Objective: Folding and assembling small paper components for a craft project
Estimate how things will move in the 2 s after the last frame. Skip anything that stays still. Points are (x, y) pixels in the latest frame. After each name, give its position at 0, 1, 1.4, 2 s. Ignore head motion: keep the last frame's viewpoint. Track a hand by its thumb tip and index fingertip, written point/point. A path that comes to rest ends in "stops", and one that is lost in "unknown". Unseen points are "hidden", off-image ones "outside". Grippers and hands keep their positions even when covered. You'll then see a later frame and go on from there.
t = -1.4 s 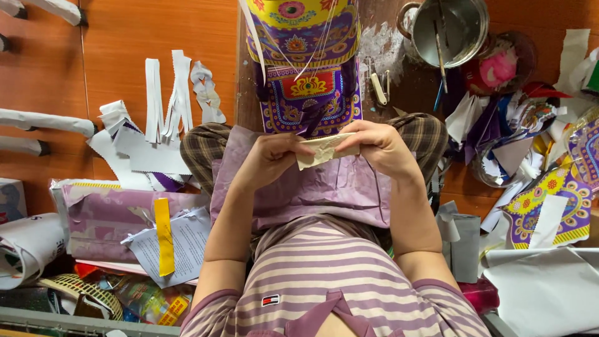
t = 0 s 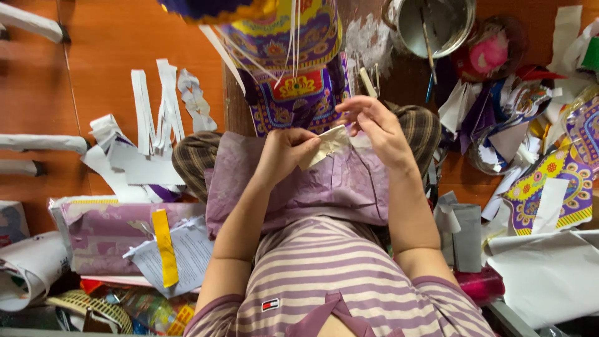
small beige paper piece: (328, 146) (333, 127) (338, 142) (340, 141)
left hand: (316, 146)/(320, 143) (324, 129)/(324, 127) (327, 140)/(334, 129) (330, 144)/(331, 115)
right hand: (360, 114)/(345, 101) (329, 136)/(333, 130) (339, 139)/(340, 129) (351, 138)/(341, 137)

